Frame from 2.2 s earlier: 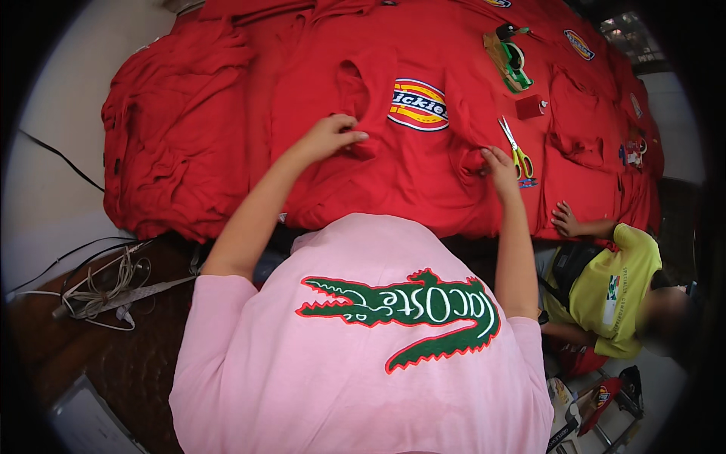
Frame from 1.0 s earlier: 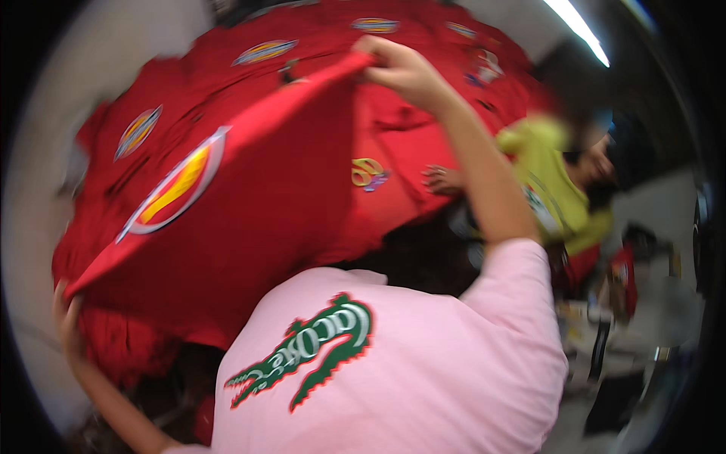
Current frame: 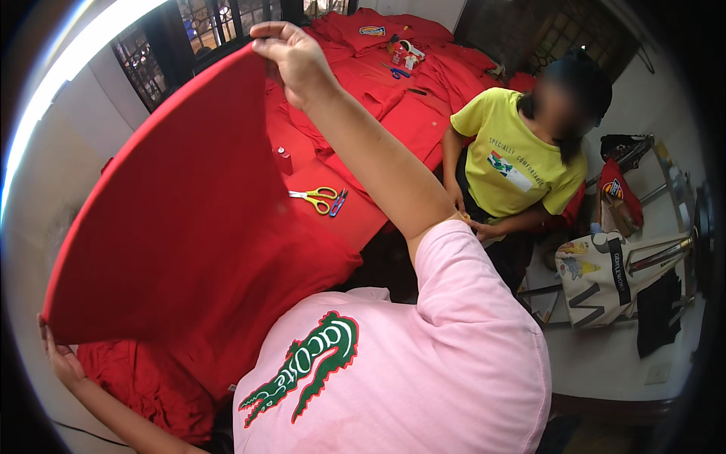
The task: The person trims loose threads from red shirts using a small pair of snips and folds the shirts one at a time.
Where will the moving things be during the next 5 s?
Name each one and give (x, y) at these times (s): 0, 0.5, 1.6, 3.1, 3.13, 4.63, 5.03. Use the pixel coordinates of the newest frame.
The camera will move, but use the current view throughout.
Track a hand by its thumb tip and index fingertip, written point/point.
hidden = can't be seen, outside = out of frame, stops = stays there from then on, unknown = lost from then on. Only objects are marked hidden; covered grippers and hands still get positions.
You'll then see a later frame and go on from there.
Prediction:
red Dickies sleeveless shirt: (170, 210) (220, 266) (256, 298) (242, 300) (247, 302) (251, 294) (256, 294)
left hand: (45, 330)/(41, 315) (190, 375)/(178, 364) (232, 300)/(228, 296) (228, 228)/(237, 225) (229, 227)/(238, 225) (158, 295)/(165, 288) (164, 287)/(173, 284)
right hand: (256, 47)/(254, 35) (330, 198)/(324, 193) (277, 225)/(263, 211) (268, 242)/(262, 238) (265, 240)/(260, 238) (255, 188)/(255, 187) (258, 190)/(258, 194)

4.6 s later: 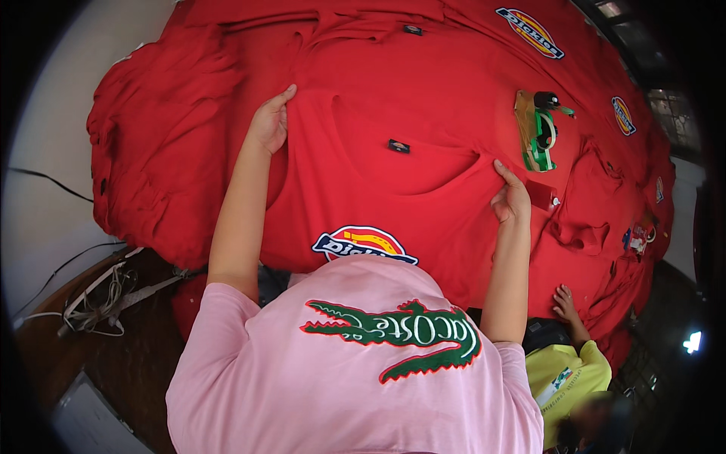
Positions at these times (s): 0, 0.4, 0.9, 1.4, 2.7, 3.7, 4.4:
red Dickies sleeveless shirt: (374, 221) (376, 220) (376, 214) (368, 245) (373, 250) (406, 178) (461, 183)
left hand: (289, 89)/(304, 91) (306, 91)/(317, 96) (315, 87)/(325, 90) (342, 177)/(356, 183) (221, 105)/(297, 102) (286, 158)/(277, 148) (201, 99)/(221, 91)
right hand: (497, 162)/(496, 157) (490, 156)/(484, 153) (495, 149)/(486, 144) (463, 205)/(470, 213) (539, 205)/(541, 188) (481, 257)/(489, 252) (577, 279)/(599, 264)

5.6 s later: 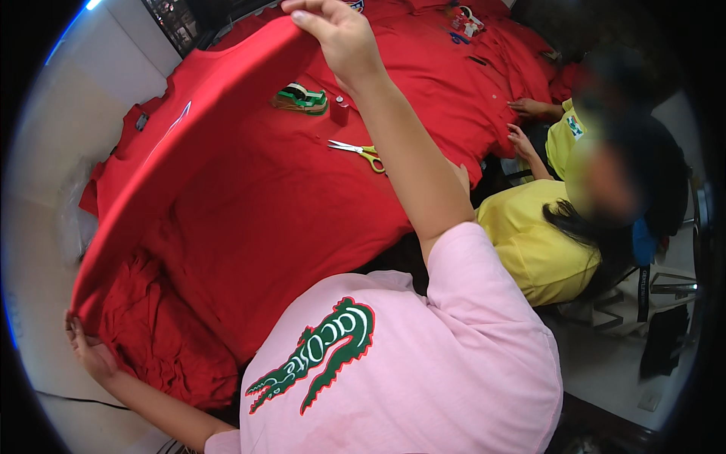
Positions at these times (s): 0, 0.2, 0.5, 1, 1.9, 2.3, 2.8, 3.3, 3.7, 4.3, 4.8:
red Dickies sleeveless shirt: (187, 131) (218, 186) (254, 222) (252, 230) (256, 231) stops
left hand: (77, 322)/(71, 309) (163, 328)/(159, 319) (213, 332)/(211, 327) (207, 332)/(202, 327) (218, 324)/(209, 327) (249, 247)/(228, 232) (194, 212)/(173, 207) (190, 215)/(172, 209) (233, 204)/(221, 189) (238, 212)/(230, 194) (244, 291)/(217, 277)
right hand: (297, 19)/(292, 1) (340, 124)/(335, 118) (362, 193)/(361, 186) (364, 191)/(367, 175) (377, 191)/(374, 175) (291, 212)/(278, 190) (274, 170)/(267, 147) (260, 141)/(253, 125) (250, 185)/(241, 162) (272, 244)/(254, 222) (349, 213)/(351, 180)

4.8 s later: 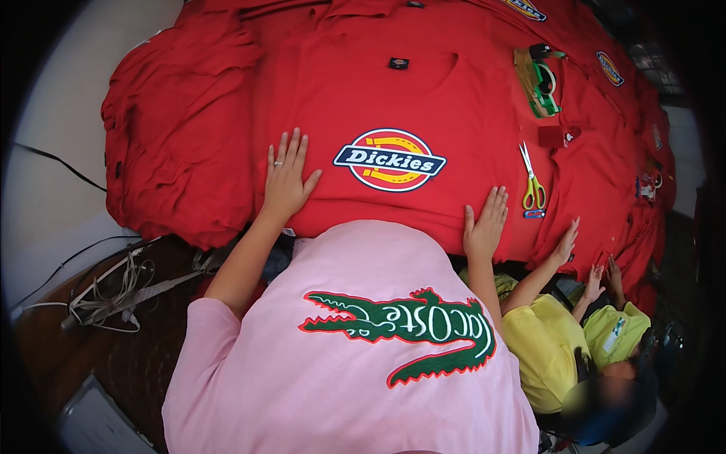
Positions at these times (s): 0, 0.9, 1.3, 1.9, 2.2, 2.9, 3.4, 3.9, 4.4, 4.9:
left hand: (319, 170)/(304, 136) (267, 187)/(269, 178) (247, 161)/(252, 155) (263, 175)/(268, 171) (267, 170)/(272, 162) (297, 89)/(300, 89) (296, 90)/(301, 89) (248, 100)/(248, 98) (272, 197)/(272, 179) (266, 184)/(266, 176)
right hand: (469, 205)/(497, 187) (510, 205)/(511, 189) (543, 187)/(537, 173) (522, 198)/(517, 186) (525, 194)/(523, 184) (482, 173)/(504, 156) (483, 173)/(504, 156) (486, 175)/(502, 157) (494, 222)/(498, 203) (498, 214)/(498, 206)

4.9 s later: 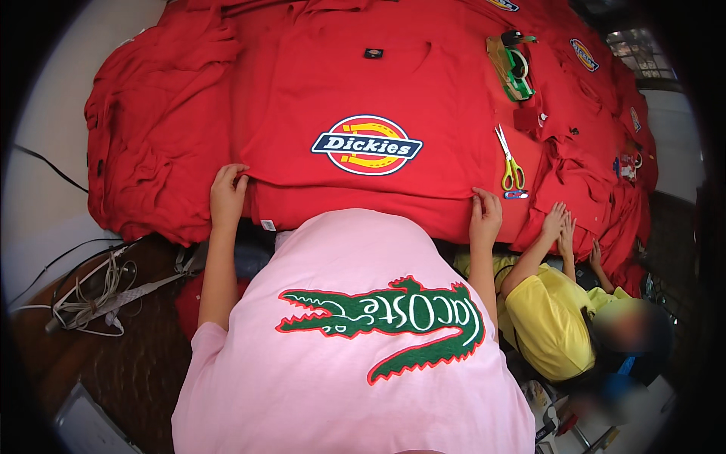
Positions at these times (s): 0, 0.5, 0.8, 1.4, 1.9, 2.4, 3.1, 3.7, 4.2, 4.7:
red Dickies sleeveless shirt: (368, 123) (375, 124) (350, 145) (360, 123) (364, 129) (354, 127) (357, 117) (363, 112) (318, 79) hidden
left hand: (245, 176)/(244, 168) (162, 180)/(167, 176) (100, 123)/(109, 119) (334, 126)/(324, 97) (346, 148)/(336, 114) (249, 92)/(234, 76) (263, 65)/(258, 47) (324, 69)/(330, 55) (209, 80)/(227, 52) unknown
right hand: (477, 199)/(477, 191) (582, 205)/(581, 194) (626, 181)/(630, 167) (419, 120)/(430, 95) (436, 136)/(457, 111) (436, 136)/(455, 112) (465, 108)/(472, 85) (464, 83)/(456, 58) (501, 52)/(495, 34) unknown

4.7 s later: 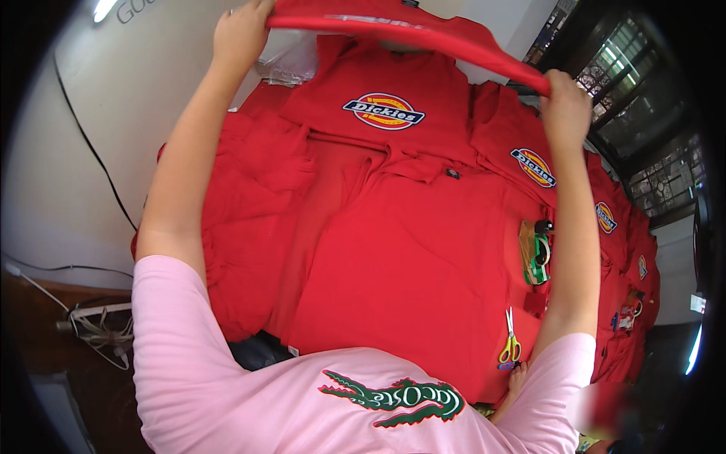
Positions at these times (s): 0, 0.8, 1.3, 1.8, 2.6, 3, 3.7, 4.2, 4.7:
red Dickies sleeveless shirt: (408, 28) (385, 120) stops
red Dickies sleeveless shirt: (408, 267) (408, 267) (408, 267) (408, 267) (404, 280) (406, 285) (410, 281) (396, 304) (402, 303)
left hand: (265, 20)/(270, 12) (342, 263)/(340, 244) (335, 279)/(335, 263) (331, 297)/(319, 279) (304, 292)/(295, 290) (309, 296)/(303, 293) (318, 275)/(315, 269) (279, 335)/(272, 333) (351, 309)/(350, 300)

